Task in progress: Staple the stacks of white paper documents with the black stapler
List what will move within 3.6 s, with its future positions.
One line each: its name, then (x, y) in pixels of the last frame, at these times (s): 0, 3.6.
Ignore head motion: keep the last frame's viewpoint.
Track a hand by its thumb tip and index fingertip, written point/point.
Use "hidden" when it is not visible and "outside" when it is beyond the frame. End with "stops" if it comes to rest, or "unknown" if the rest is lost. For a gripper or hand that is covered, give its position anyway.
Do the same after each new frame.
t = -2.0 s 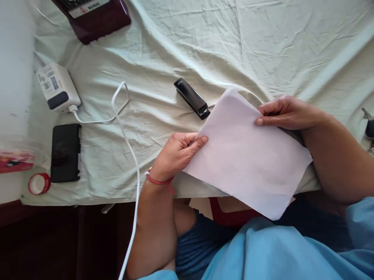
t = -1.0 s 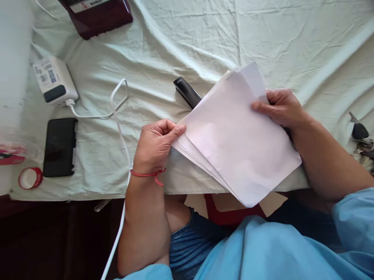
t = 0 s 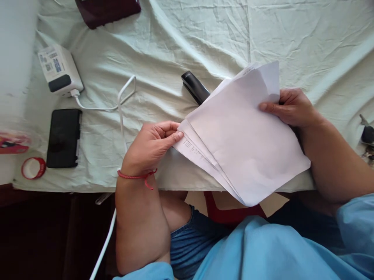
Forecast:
stack of white paper documents: (245, 136) (245, 158)
left hand: (195, 134)/(188, 134) (200, 138)/(214, 108)

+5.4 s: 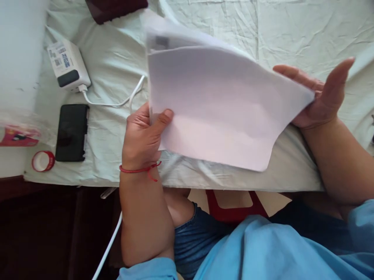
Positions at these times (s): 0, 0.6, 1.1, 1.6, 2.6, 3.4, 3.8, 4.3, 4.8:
stack of white paper documents: (219, 101) (242, 71) (240, 72) (245, 136) (241, 97) (251, 135) (251, 120) (251, 120) (256, 128)
left hand: (179, 108)/(176, 103) (183, 104)/(181, 98) (181, 100)/(180, 103) (185, 120)/(191, 110) (194, 109)/(193, 111) (215, 137)/(210, 143) (206, 124)/(188, 143) (204, 128)/(190, 143) (197, 124)/(193, 138)
right hand: (336, 60)/(268, 73) (305, 85)/(312, 62) (276, 100)/(280, 92) (285, 95)/(276, 96) (306, 71)/(289, 79) (267, 116)/(271, 116) (272, 103)/(277, 103) (274, 102)/(277, 102) (272, 103)/(275, 110)

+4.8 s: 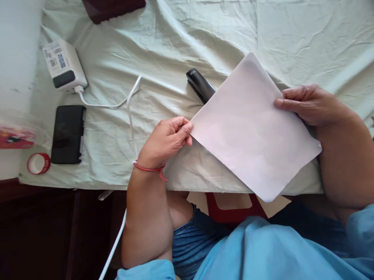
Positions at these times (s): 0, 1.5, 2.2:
stack of white paper documents: (255, 130) (267, 137) (267, 134)
left hand: (195, 125)/(191, 140) (205, 109)/(203, 117) (198, 112)/(209, 92)
right hand: (272, 105)/(274, 111) (278, 106)/(281, 109) (279, 104)/(280, 107)

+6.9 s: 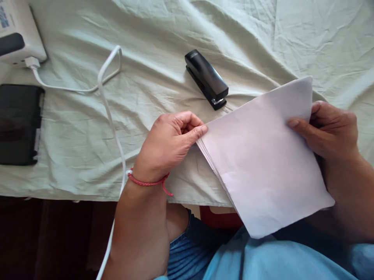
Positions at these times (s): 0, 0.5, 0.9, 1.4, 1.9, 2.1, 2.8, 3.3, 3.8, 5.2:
stack of white paper documents: (266, 158) (266, 158) (265, 158) (267, 159) (264, 158) (264, 158) (262, 158) (264, 160) (265, 162) (262, 164)
left hand: (209, 128)/(205, 135) (211, 131)/(201, 142) (210, 129)/(202, 139) (208, 129)/(206, 138) (209, 121)/(200, 137) (208, 119)/(196, 138) (203, 125)/(200, 137) (200, 126)/(202, 136) (201, 127)/(203, 136) (208, 132)/(205, 142)
right hand: (284, 123)/(293, 123) (287, 117)/(297, 118) (290, 113)/(300, 119) (293, 113)/(299, 121) (296, 109)/(296, 116) (296, 109)/(294, 116) (301, 107)/(299, 115) (290, 112)/(298, 117) (288, 115)/(300, 120) (291, 115)/(300, 125)

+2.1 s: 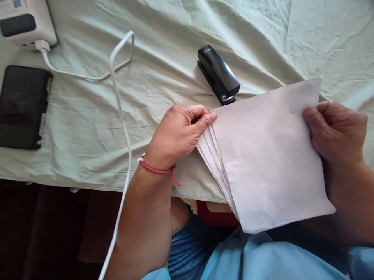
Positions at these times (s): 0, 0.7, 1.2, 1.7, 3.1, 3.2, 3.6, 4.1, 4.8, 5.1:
stack of white paper documents: (269, 157) (267, 158) (269, 159) (269, 161) (266, 163) (265, 163) (266, 163) (267, 165) (268, 166) (268, 169)
left hand: (217, 114)/(203, 133) (211, 120)/(207, 132) (208, 121)/(209, 131) (209, 122)/(210, 132) (216, 127)/(211, 138) (215, 128)/(210, 140) (214, 132)/(212, 143) (216, 139)/(217, 129) stops
right hand: (303, 112)/(300, 118) (308, 110)/(305, 118) (297, 114)/(304, 119) (295, 117)/(305, 123) (298, 117)/(305, 127) unknown

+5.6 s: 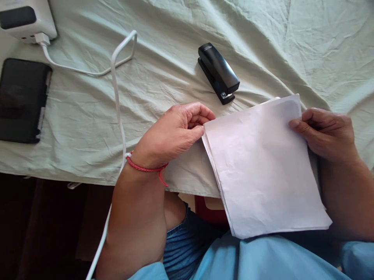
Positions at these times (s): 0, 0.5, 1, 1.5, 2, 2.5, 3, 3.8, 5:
stack of white paper documents: (264, 167) (268, 169) (267, 167) (268, 166) (268, 164) (266, 163) (268, 165) (268, 165) (276, 101)
left hand: (215, 131)/(219, 124) (207, 132)/(218, 124) (221, 113)/(215, 128) (207, 134)/(220, 124) (213, 135)/(226, 127) (208, 132)/(223, 124) (216, 131)/(225, 121) unknown
right hand: (285, 125)/(297, 132) (285, 127)/(300, 133) (286, 123)/(298, 131) (287, 121)/(299, 130) (289, 117)/(293, 118) (291, 118)/(296, 120) (286, 125)/(298, 122) (285, 121)/(294, 122) outside/(332, 97)

